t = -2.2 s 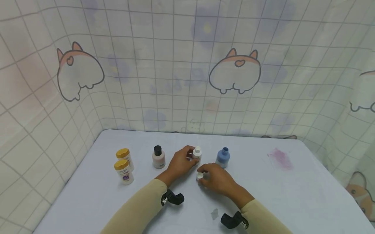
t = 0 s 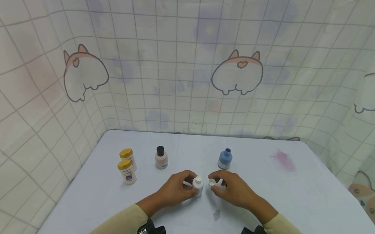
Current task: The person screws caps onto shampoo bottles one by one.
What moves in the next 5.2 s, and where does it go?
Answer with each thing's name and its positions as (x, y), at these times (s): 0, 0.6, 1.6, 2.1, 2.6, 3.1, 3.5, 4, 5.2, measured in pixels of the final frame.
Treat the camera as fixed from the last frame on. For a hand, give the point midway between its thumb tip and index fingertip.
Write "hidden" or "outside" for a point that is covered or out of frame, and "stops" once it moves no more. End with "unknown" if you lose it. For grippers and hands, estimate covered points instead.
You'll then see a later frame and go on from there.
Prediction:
white bottle cap: (212, 183) (210, 184) (207, 183) (207, 181) (203, 180) (201, 181) stops
right hand: (208, 181) (207, 183) (204, 181) (203, 179) (199, 178) (199, 178) (197, 180) (197, 180) (198, 177)

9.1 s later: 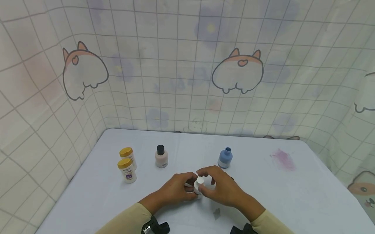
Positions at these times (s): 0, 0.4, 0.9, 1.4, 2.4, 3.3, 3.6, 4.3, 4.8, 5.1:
small white bottle: (198, 188) (198, 188) (198, 187) (198, 188) (198, 188) (198, 187) (198, 184) (195, 174) (194, 166) (194, 164)
white bottle cap: (200, 181) (200, 181) (200, 180) (200, 181) (200, 181) (200, 180) (200, 177) (197, 168) (195, 159) (195, 157)
left hand: (198, 185) (198, 185) (198, 185) (198, 186) (198, 186) (199, 185) (198, 182) (195, 173) (193, 165) (192, 163)
right hand: (198, 179) (199, 180) (198, 178) (198, 180) (198, 180) (197, 178) (200, 176) (206, 174) (210, 174) (211, 174)

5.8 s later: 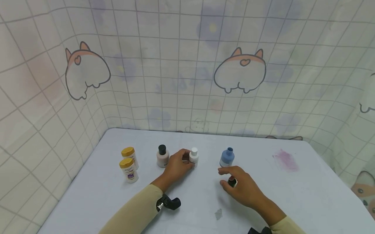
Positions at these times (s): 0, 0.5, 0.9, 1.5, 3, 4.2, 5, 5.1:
blue bottle: (227, 158) (227, 158) (227, 158) (227, 158) (227, 158) (226, 163) (225, 175) (224, 176)
black bottle cap: (232, 181) (232, 181) (232, 181) (232, 181) (232, 182) (236, 181) (240, 178) (240, 178)
left hand: (192, 157) (191, 156) (194, 163) (213, 168) (224, 156) (224, 162) (222, 173) (222, 174)
right hand: (218, 174) (222, 174) (228, 174) (231, 177) (230, 180) (232, 178) (235, 176) (235, 176)

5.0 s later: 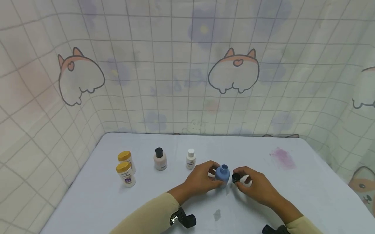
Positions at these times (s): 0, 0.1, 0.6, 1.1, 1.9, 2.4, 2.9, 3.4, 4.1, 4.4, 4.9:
blue bottle: (222, 175) (221, 176) (218, 181) (216, 187) (213, 192) stops
black bottle cap: (236, 177) (236, 177) (235, 178) (233, 180) (229, 184) (228, 184) (225, 186) (224, 185) (221, 183) (218, 182) (215, 183)
left hand: (220, 173) (219, 174) (216, 179) (214, 184) (211, 190) stops
right hand: (232, 175) (232, 175) (231, 176) (230, 178) (226, 182) (226, 182) (222, 183) (220, 183) (216, 181) (213, 180) (212, 182)

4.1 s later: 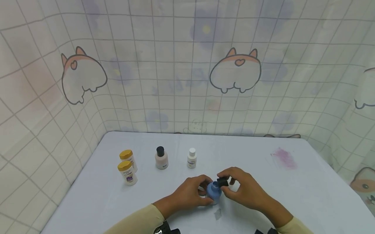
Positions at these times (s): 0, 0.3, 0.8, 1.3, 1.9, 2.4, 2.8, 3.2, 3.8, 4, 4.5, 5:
black bottle cap: (223, 182) (219, 181) (217, 182) stops

